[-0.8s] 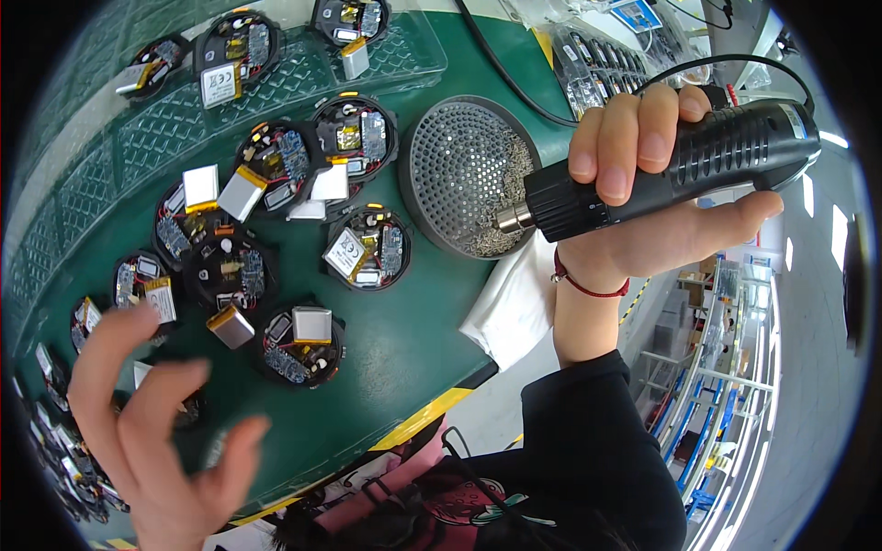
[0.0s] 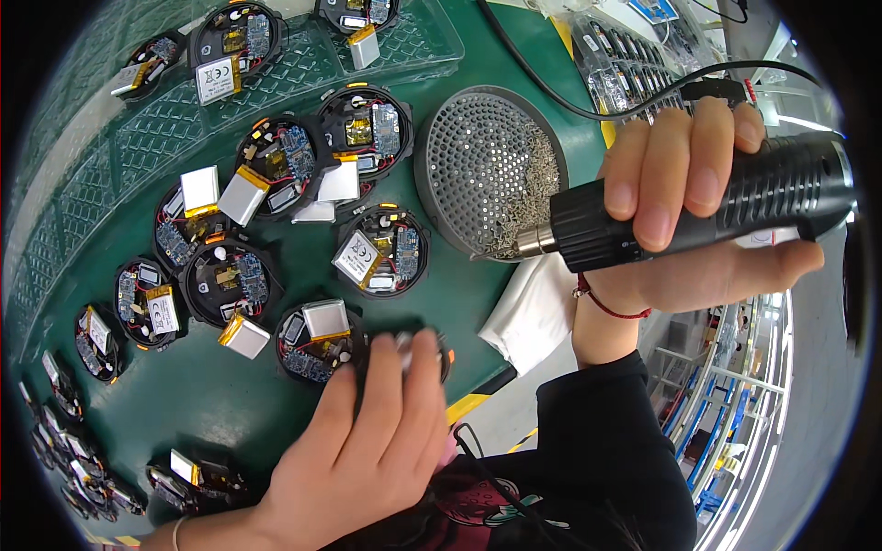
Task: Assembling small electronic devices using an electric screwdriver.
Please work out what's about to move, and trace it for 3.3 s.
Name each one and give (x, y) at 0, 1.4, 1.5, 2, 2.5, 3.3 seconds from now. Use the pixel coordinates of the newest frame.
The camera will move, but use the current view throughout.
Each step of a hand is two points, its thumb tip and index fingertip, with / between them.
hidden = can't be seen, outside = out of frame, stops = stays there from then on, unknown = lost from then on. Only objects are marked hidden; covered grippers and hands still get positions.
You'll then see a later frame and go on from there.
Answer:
black electric screwdriver: (689, 204) (683, 280) (703, 272) (708, 213) (699, 257) (657, 333)
round black electronic device with battery: (407, 361) (441, 322) (456, 332) (434, 294) (434, 307) (431, 304)
round black electronic device with battery: (382, 249) (382, 249) (395, 235) (344, 264) stops
left hand: (412, 399)/(409, 371) (448, 362)/(458, 327) (431, 372)/(443, 326) (435, 375)/(441, 353) (419, 371)/(429, 320) (419, 363)/(426, 314)
right hand: (810, 298)/(764, 150) (829, 325)/(781, 218) (837, 328)/(792, 211) (840, 247)/(779, 168) (847, 317)/(789, 199) (716, 505)/(787, 349)

